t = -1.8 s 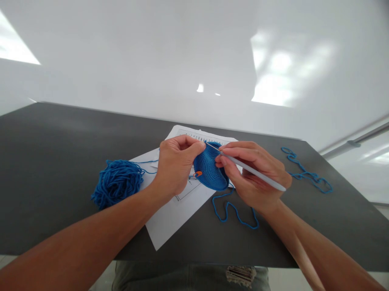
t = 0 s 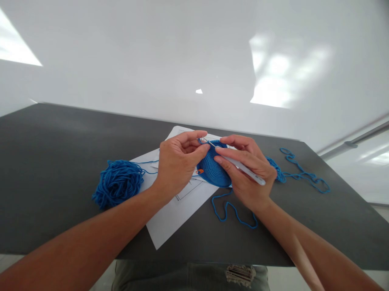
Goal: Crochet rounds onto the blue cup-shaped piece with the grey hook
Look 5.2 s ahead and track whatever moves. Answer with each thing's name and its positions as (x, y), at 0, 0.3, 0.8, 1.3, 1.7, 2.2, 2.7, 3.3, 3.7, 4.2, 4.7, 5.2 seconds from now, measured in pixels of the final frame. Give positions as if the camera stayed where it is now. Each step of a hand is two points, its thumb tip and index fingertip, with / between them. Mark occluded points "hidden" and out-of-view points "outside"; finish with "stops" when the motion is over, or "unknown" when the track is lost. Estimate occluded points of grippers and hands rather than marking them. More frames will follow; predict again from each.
blue cup-shaped crochet piece: (213, 166) (215, 165) (222, 168) (230, 168) (240, 161) (268, 154) (247, 169) (238, 171) (235, 173) (230, 168) (217, 163) (213, 167)
grey crochet hook: (238, 164) (232, 156) (233, 149) (240, 149) (248, 140) (275, 132) (252, 146) (243, 149) (241, 151) (239, 147) (232, 148) (233, 149)
blue working yarn strand: (200, 141) (200, 139) (207, 146) (201, 145) (203, 142) (182, 129) (213, 160) (206, 149) (203, 143) (208, 148) (202, 134) (200, 131)
left hand: (213, 148)/(209, 135) (214, 146)/(206, 131) (213, 148)/(212, 147) (204, 137)/(199, 147) (207, 136)/(202, 135) (181, 124)/(178, 118) (200, 148)/(199, 131) (211, 146)/(211, 122) (204, 143)/(200, 141) (212, 151)/(221, 151) (227, 152)/(212, 134) (227, 151)/(208, 127)
right hand: (218, 157)/(216, 149) (227, 150)/(218, 141) (230, 143)/(224, 140) (235, 142)/(226, 141) (248, 133)/(235, 132) (286, 127)/(269, 126) (256, 139)/(240, 137) (244, 143)/(230, 141) (242, 144)/(229, 143) (240, 141)/(230, 140) (231, 144)/(222, 139) (230, 147)/(222, 140)

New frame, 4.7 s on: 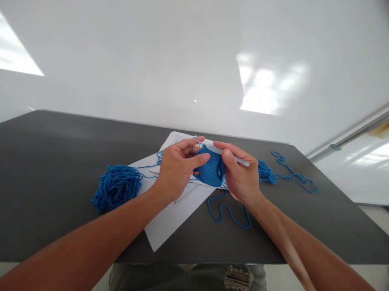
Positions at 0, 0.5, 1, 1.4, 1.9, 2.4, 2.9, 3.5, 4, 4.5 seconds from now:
blue cup-shaped crochet piece: (210, 167) (207, 169) (200, 173) (202, 172) (201, 173) (201, 175) (200, 174) (199, 171) stops
grey crochet hook: (223, 152) (224, 153) (227, 155) (233, 155) (235, 155) (242, 157) (245, 159) (242, 158) (234, 160) (225, 164)
left hand: (218, 156)/(206, 139) (218, 155)/(202, 134) (217, 158)/(203, 135) (217, 159)/(207, 139) (214, 156)/(203, 135) (215, 162)/(207, 137) (212, 158)/(206, 137) (208, 154)/(204, 135) (205, 150)/(199, 134) (211, 152)/(200, 133)
right hand: (222, 149)/(214, 144) (221, 152)/(214, 145) (223, 152)/(217, 146) (227, 152)/(225, 146) (228, 152)/(226, 145) (234, 157)/(232, 150) (235, 159)/(232, 153) (231, 158)/(230, 152) (222, 159)/(217, 154) (217, 161)/(208, 154)

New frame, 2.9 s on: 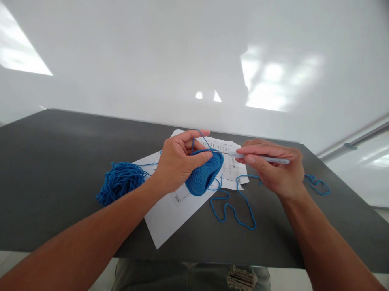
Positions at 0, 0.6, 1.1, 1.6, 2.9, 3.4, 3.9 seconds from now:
blue cup-shaped crochet piece: (204, 172) (202, 169) (199, 164) (201, 166) (193, 160) (193, 161) (198, 163)
grey crochet hook: (252, 158) (249, 156) (240, 159) (230, 162) (228, 162) (243, 161) (229, 153)
blue working yarn strand: (202, 136) (200, 134) (196, 132) (196, 133) (193, 129) (197, 134) (199, 134)
left hand: (216, 157)/(211, 134) (212, 152)/(208, 132) (209, 148)/(203, 132) (216, 150)/(204, 131) (206, 145)/(200, 128) (204, 151)/(205, 134) (210, 149)/(206, 133)
right hand: (241, 158)/(238, 151) (237, 157)/(235, 150) (227, 157)/(222, 152) (221, 159)/(213, 152) (222, 165)/(216, 158) (231, 162)/(224, 154) (224, 150)/(216, 143)

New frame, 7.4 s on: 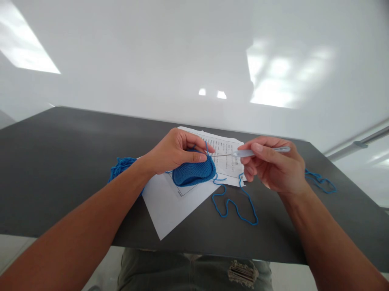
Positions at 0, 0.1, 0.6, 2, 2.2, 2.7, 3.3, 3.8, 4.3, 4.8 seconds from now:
blue cup-shaped crochet piece: (194, 170) (195, 169) (201, 163) (203, 165) (203, 165) (202, 163) (202, 156) (203, 159) (200, 163) (199, 158)
grey crochet hook: (251, 153) (248, 150) (235, 147) (243, 152) (247, 153) (251, 154) (247, 156) (230, 159) (225, 159) (228, 155)
blue working yarn strand: (206, 145) (206, 144) (207, 136) (207, 135) (208, 135) (206, 134) (204, 131) (204, 131) (203, 130) (198, 127)
left hand: (210, 161)/(215, 153) (211, 159)/(214, 151) (218, 154)/(217, 141) (220, 159)/(216, 133) (220, 157)/(216, 133) (219, 155)/(214, 132) (211, 148)/(211, 129) (212, 145)/(212, 129) (218, 140)/(211, 127) (213, 140)/(207, 124)
right hand: (251, 146)/(242, 148) (249, 143)/(240, 146) (235, 143)/(228, 141) (240, 150)/(235, 146) (242, 149)/(237, 145) (243, 152)/(240, 147) (235, 153)/(231, 148) (221, 156)/(215, 149) (218, 159)/(212, 150) (222, 163)/(214, 149)

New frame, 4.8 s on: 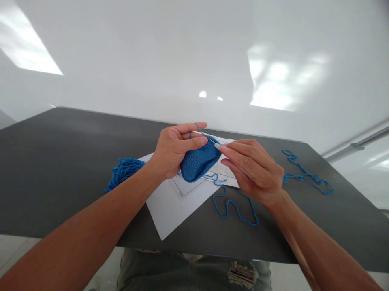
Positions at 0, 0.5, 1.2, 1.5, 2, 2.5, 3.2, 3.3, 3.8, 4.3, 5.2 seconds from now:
blue cup-shaped crochet piece: (200, 159) (195, 156) (200, 160) (203, 164) (202, 161) (198, 163) (196, 165) (195, 165) (192, 168) (191, 171) (203, 166)
grey crochet hook: (229, 157) (233, 159) (233, 153) (228, 156) (226, 160) (218, 162) (242, 159) (246, 158) (253, 160) (258, 161) (236, 149)
blue working yarn strand: (199, 129) (199, 132) (203, 134) (201, 130) (196, 125) (196, 122) (197, 128) (197, 128) (201, 133) (203, 137) (204, 133)
left hand: (214, 141)/(207, 126) (207, 144)/(206, 133) (214, 148)/(211, 133) (214, 148)/(207, 125) (210, 144)/(198, 116) (215, 142)/(199, 114) (214, 150)/(202, 121) (213, 150)/(203, 122) (213, 156)/(209, 129) (211, 161)/(213, 135) (218, 154)/(212, 129)
right hand: (223, 164)/(215, 151) (226, 166)/(213, 158) (227, 146)/(221, 145) (221, 151)/(215, 146) (218, 156)/(214, 148) (210, 164)/(208, 148) (230, 162)/(225, 149) (232, 162)/(228, 148) (241, 163)/(235, 153) (245, 165)/(241, 156) (236, 145)/(228, 141)

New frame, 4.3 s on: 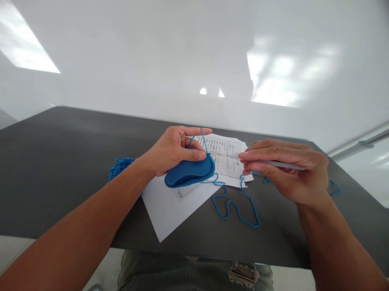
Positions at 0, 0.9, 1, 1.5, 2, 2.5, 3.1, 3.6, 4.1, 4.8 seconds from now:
blue cup-shaped crochet piece: (190, 171) (202, 166) (202, 166) (204, 167) (204, 169) (202, 167) (201, 161) (202, 164) (200, 164) (198, 165)
grey crochet hook: (261, 161) (237, 148) (237, 148) (240, 149) (244, 152) (251, 154) (245, 157) (231, 161) (225, 158) (221, 155)
blue working yarn strand: (202, 135) (204, 131) (204, 131) (202, 129) (203, 129) (201, 129) (197, 124) stops
left hand: (211, 161)/(213, 134) (218, 153)/(212, 128) (218, 153)/(212, 128) (220, 156)/(207, 123) (220, 157)/(204, 124) (216, 155)/(202, 123) (210, 149)/(196, 114) (214, 148)/(201, 119) (219, 140)/(201, 122) (216, 140)/(204, 121)
right hand: (246, 165)/(242, 155) (237, 144)/(229, 139) (237, 144)/(229, 139) (238, 149)/(231, 143) (240, 153)/(234, 144) (243, 155)/(239, 148) (233, 156)/(228, 149) (221, 157)/(213, 151) (219, 160)/(212, 147) (218, 164)/(212, 149)

